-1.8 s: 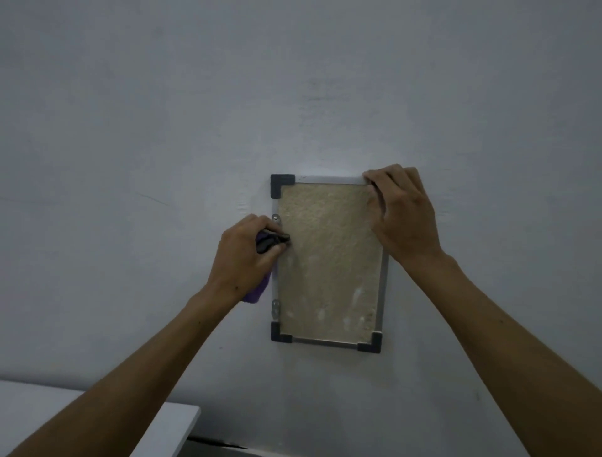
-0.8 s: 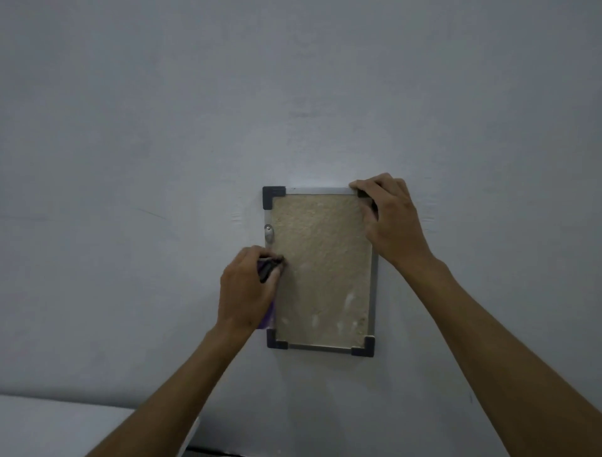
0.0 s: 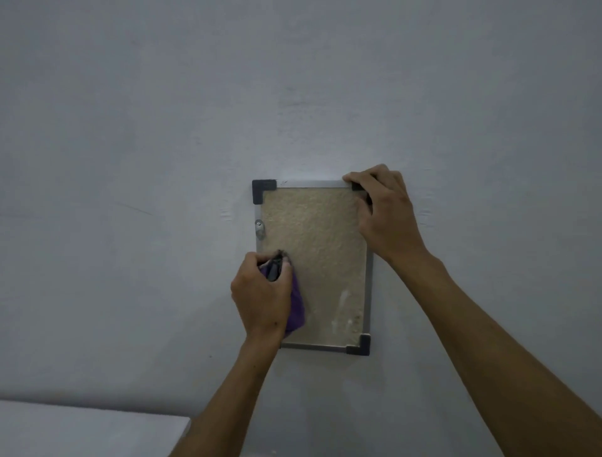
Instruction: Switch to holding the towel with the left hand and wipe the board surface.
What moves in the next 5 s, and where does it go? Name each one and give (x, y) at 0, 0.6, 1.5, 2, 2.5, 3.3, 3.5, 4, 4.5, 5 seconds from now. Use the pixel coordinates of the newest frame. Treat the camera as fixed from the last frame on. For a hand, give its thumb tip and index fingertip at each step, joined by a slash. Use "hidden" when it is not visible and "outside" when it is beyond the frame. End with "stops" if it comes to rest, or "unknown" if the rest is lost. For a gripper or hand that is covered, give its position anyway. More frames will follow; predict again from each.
purple and dark grey towel: (287, 287) (286, 294) (269, 287) (257, 270) (243, 282) (260, 304) (254, 283) (265, 288) (269, 276) (278, 291)
left hand: (286, 257)/(276, 256) (296, 267)/(284, 263) (277, 261)/(268, 257) (272, 263)/(263, 252) (256, 260)/(247, 254) (271, 292)/(259, 292) (268, 269)/(256, 266) (272, 274)/(260, 269) (276, 258)/(263, 253) (287, 282)/(279, 276)

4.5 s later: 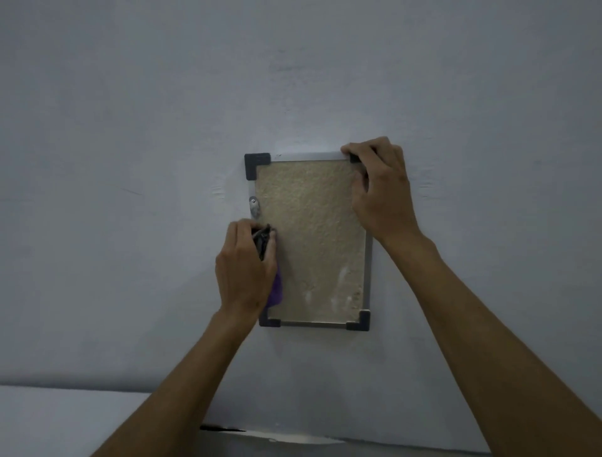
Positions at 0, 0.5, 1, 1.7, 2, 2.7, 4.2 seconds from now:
purple and dark grey towel: (266, 254) (276, 269) (288, 279) (277, 277) (274, 283) (291, 280) (305, 286)
left hand: (273, 235)/(260, 231) (285, 260)/(276, 254) (291, 288)/(290, 272) (288, 249)/(278, 243) (275, 253)/(263, 255) (292, 246)/(280, 247) (314, 255)/(303, 256)
right hand: (362, 169)/(348, 149) (363, 169)/(349, 150) (362, 168)/(349, 149) (363, 169)/(349, 150) (363, 170)/(349, 149) (362, 168)/(348, 149) (370, 178)/(351, 149)

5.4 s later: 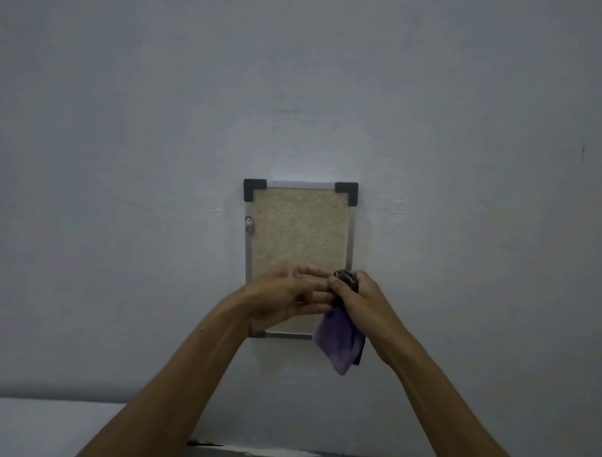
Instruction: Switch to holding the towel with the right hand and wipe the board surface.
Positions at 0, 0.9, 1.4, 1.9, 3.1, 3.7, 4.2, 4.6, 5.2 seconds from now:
purple and dark grey towel: (340, 325) (336, 272) (323, 281) (339, 270) (334, 279) (335, 288) (325, 298) (336, 296) (336, 279)
left hand: (327, 291)/(336, 279) (296, 231)/(280, 179) stops
right hand: (331, 274)/(333, 279) (333, 265)/(343, 269) (319, 276)/(329, 277) (335, 268)/(344, 270) (328, 276)/(337, 279) (328, 284)/(337, 290) (325, 295)/(333, 298) (335, 294)/(341, 297) (334, 277)/(338, 277)

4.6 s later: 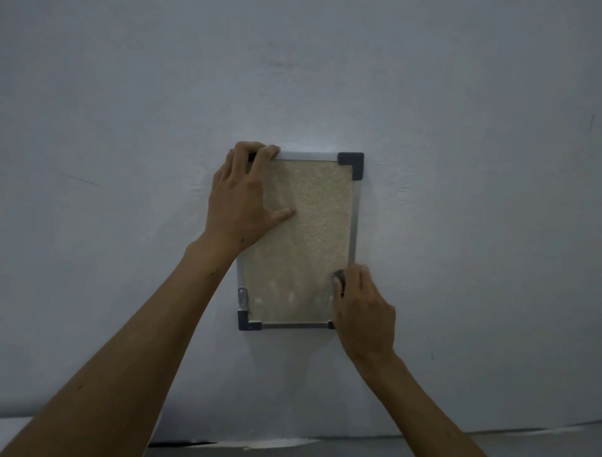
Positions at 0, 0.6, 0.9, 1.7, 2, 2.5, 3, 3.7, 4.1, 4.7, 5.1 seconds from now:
purple and dark grey towel: (340, 280) (340, 261) (341, 268) (337, 281) (334, 279) (311, 273) (309, 275) (323, 295) (338, 280) (321, 266) (310, 267)
left hand: (296, 211)/(274, 152) (296, 211)/(274, 150) (297, 211)/(275, 150) (298, 212)/(277, 153) (297, 212)/(275, 153) (296, 212)/(274, 151) (296, 213)/(275, 151) (294, 213)/(275, 152) (295, 212)/(275, 153) (281, 216)/(275, 151) (266, 219)/(265, 150)
right hand: (339, 278)/(345, 280) (339, 259)/(343, 260) (339, 265)/(343, 266) (330, 273)/(342, 275) (326, 267)/(338, 272) (309, 267)/(318, 271) (311, 271)/(315, 274) (323, 292)/(329, 295) (335, 276)/(343, 277) (319, 261)/(326, 263) (310, 266)/(311, 263)

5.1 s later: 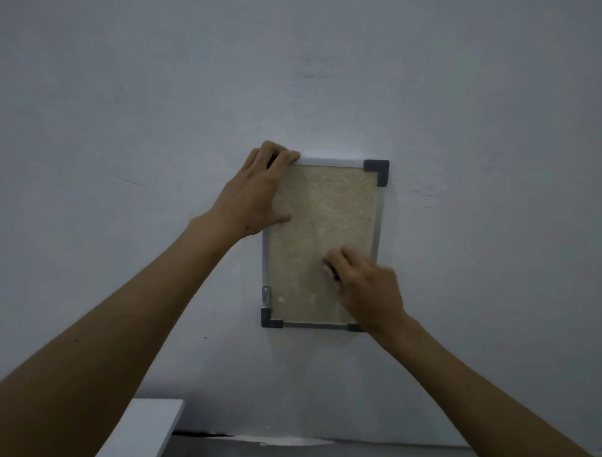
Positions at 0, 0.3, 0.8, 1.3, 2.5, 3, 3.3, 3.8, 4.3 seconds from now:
purple and dark grey towel: (332, 269) (336, 273) (312, 278) (309, 276) (300, 283) (289, 295) (290, 277) (279, 274) (275, 249)
left hand: (292, 221)/(294, 155) (289, 220)/(285, 155) (285, 217)/(283, 155) (286, 217)/(283, 156) (276, 218)/(283, 154) (275, 216)/(284, 154) (275, 218)/(283, 154) (274, 217)/(283, 153) (274, 212)/(284, 152)
right hand: (332, 267)/(334, 265) (326, 267)/(332, 266) (304, 273)/(316, 272) (298, 268)/(313, 269) (297, 281)/(308, 281) (293, 296)/(295, 293) (290, 278)/(293, 275) (276, 270)/(282, 265) (276, 247)/(281, 243)

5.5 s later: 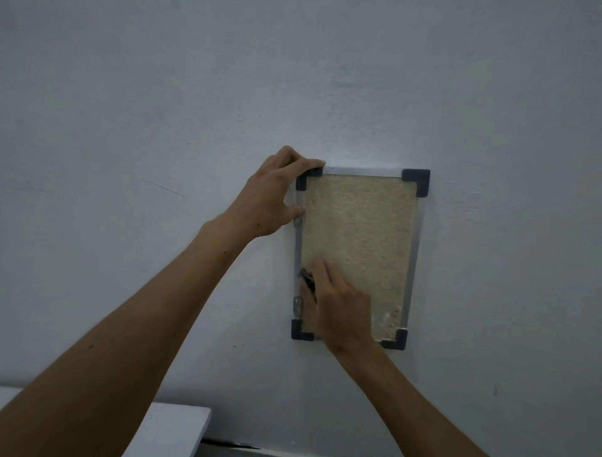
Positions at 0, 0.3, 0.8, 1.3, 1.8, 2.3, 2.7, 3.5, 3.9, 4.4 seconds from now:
purple and dark grey towel: (309, 281) (305, 272) (306, 286) (302, 299) (321, 301) (327, 304) (342, 299) (408, 306) (378, 307) (424, 351)
left hand: (305, 210)/(320, 161) (305, 211)/(320, 162) (306, 210)/(320, 162) (307, 212)/(319, 164) (317, 221)/(319, 165) (325, 227)/(321, 166) (324, 228)/(331, 165) (342, 237)/(329, 169) (339, 238)/(329, 169) (334, 234)/(328, 164)
right hand: (310, 277)/(316, 273) (304, 269)/(310, 264) (302, 283)/(311, 276) (301, 298)/(311, 295) (319, 298)/(330, 303) (327, 301)/(336, 308) (343, 298)/(351, 302) (401, 300)/(417, 306) (379, 304)/(389, 308) (416, 292)/(423, 299)

